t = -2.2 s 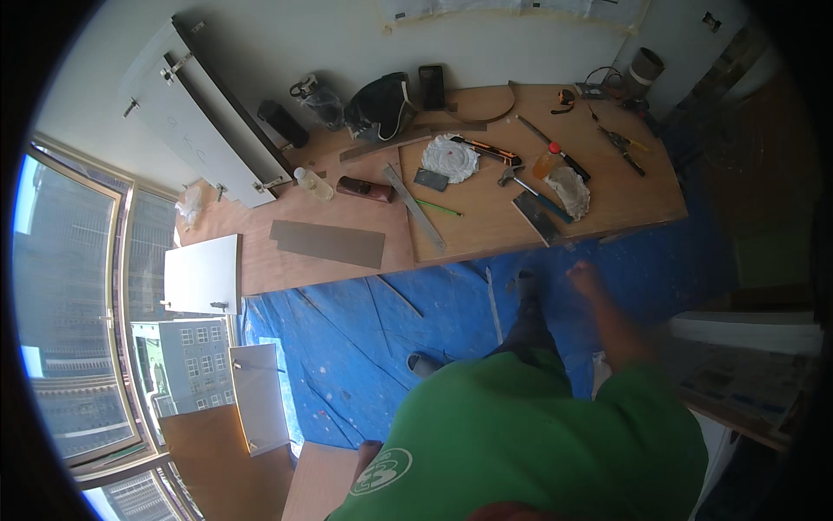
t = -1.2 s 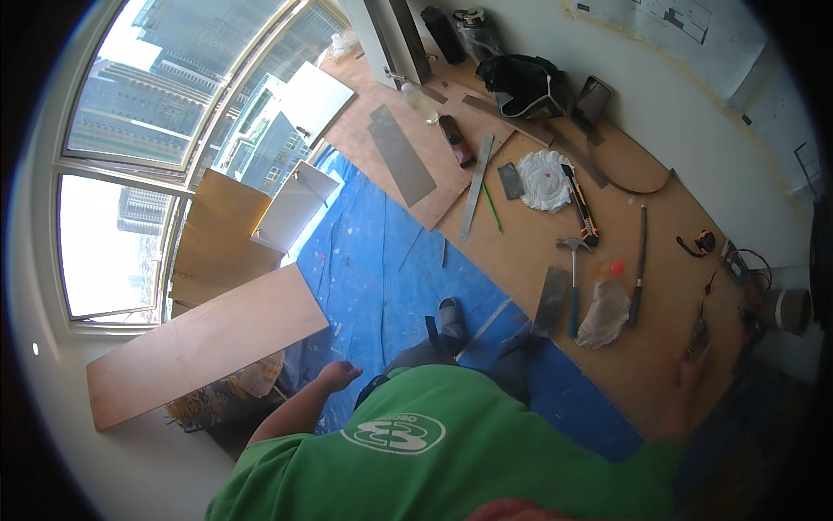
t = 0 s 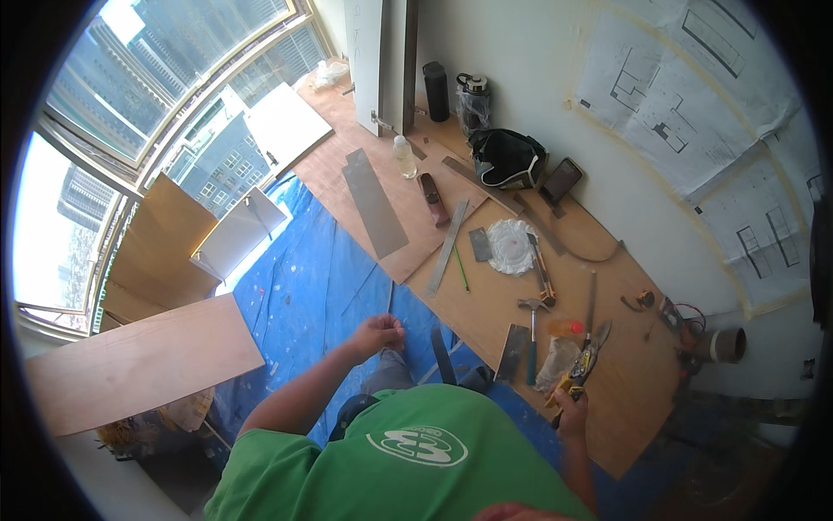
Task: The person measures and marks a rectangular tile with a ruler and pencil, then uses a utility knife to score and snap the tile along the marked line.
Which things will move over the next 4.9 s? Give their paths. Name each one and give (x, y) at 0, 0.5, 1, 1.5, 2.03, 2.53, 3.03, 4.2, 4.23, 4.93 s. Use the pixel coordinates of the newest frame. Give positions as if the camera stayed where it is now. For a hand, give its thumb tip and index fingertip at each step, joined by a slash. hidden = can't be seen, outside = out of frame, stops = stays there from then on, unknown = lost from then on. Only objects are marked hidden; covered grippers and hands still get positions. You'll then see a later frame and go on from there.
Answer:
yellow-handled tin snips: (582, 366) (446, 327) (411, 299) (412, 301) (408, 301) (409, 302) (405, 295) stops
grey rectangular laminate tile sheet: (374, 203) (369, 200) (366, 210) (368, 221) stops
left hand: (400, 327)/(399, 330) (388, 261)/(379, 278) (378, 268)/(380, 279) (382, 264)/(381, 278) stops
right hand: (556, 393)/(562, 377) (433, 361)/(445, 354) (402, 324)/(413, 322) (407, 315)/(413, 320) (403, 311)/(409, 318) (405, 316)/(410, 322) (402, 307)/(405, 314) stops

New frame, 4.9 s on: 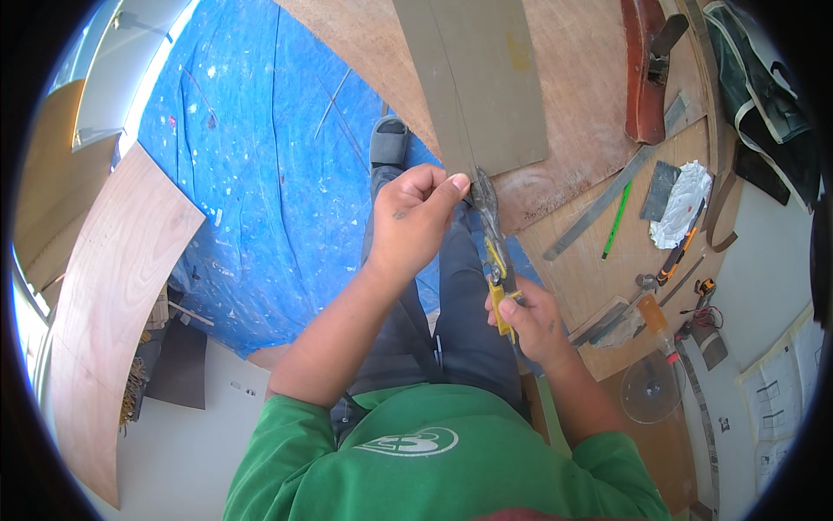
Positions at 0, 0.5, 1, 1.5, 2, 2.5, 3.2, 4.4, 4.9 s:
yellow-handled tin snips: (496, 253) (496, 254) (500, 260) (499, 258) (500, 261) (498, 263) (496, 267) stops
grey rectangular laminate tile sheet: (476, 76) (474, 75) (476, 80) (467, 79) (469, 80) (464, 83) (464, 88) (473, 93) (474, 93)
left hand: (461, 176)/(450, 205) (460, 177)/(448, 203) (450, 159)/(445, 186) (446, 159)/(432, 184) (448, 159)/(436, 185) (453, 162)/(444, 191) (451, 169)/(444, 195) (461, 183)/(459, 208) (462, 184)/(456, 212)
right hand: (501, 301)/(487, 288) (499, 301)/(486, 285) (502, 309)/(492, 293) (501, 310)/(494, 293) (502, 311)/(493, 299) (502, 316)/(495, 302) (510, 313)/(493, 299) (513, 312)/(495, 311) (522, 315)/(493, 320)

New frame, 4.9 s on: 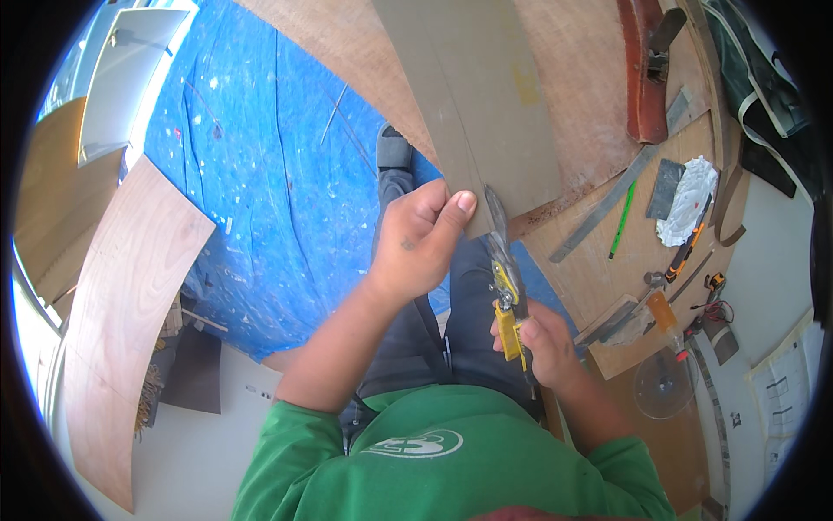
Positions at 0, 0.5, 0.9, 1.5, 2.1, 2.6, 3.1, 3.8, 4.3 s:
left hand: (464, 193)/(460, 220) (464, 194)/(468, 215) (465, 194)/(473, 212) (464, 201)/(475, 215) (466, 207)/(481, 217) (467, 213)/(483, 222) (454, 170)/(442, 202) (452, 172)/(439, 207) (454, 179)/(444, 211)
right hand: (527, 321)/(500, 324) (526, 323)/(501, 318) (525, 325)/(502, 315) (524, 319)/(501, 321) (523, 317)/(500, 318) (523, 318)/(495, 319) (523, 312)/(497, 315) (522, 310)/(495, 307) (520, 311)/(495, 308)

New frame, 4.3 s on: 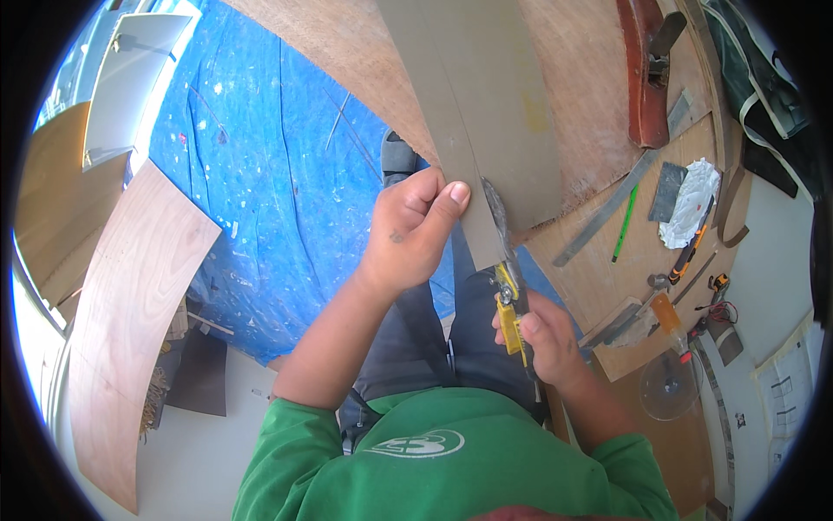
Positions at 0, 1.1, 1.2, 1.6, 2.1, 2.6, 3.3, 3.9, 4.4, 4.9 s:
left hand: (459, 186)/(449, 217) (461, 198)/(453, 230) (459, 198)/(452, 230) (456, 199)/(449, 232) (457, 198)/(448, 233) (457, 203)/(452, 235) (445, 164)/(435, 197) (448, 171)/(438, 204) (451, 178)/(440, 212) (453, 177)/(444, 210)

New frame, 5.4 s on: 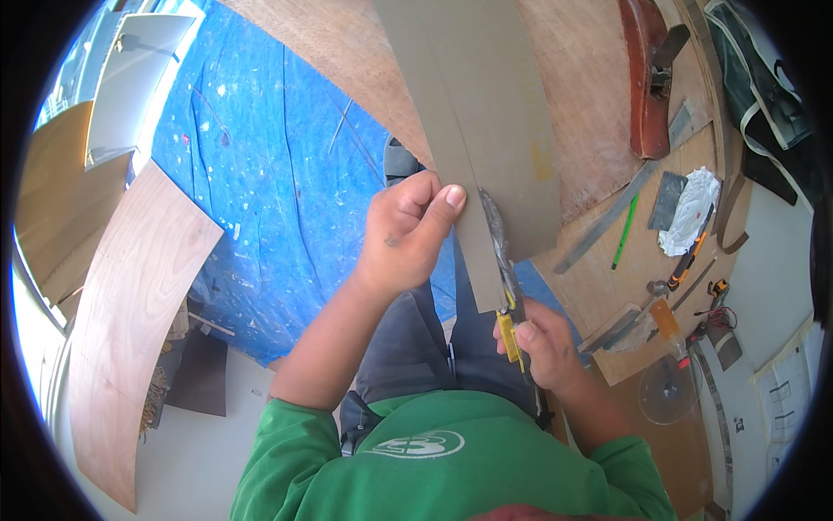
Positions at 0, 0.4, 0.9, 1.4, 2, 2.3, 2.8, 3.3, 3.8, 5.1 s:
right hand: (518, 326)/(504, 331) (520, 325)/(503, 331) (520, 326)/(497, 326) (521, 327)/(500, 329) (525, 324)/(506, 322) (525, 326)/(506, 317) (522, 320)/(505, 312) (522, 321)/(502, 313) (502, 334)/(500, 314) (500, 332)/(504, 322)

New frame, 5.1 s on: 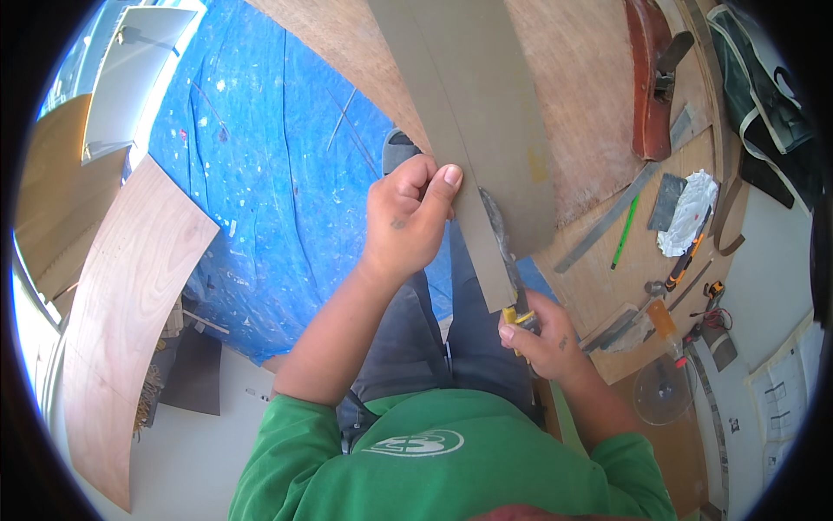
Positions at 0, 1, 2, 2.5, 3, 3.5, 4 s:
right hand: (502, 330)/(505, 320) (503, 329)/(504, 315) (501, 328)/(498, 312) (503, 328)/(494, 310) stops

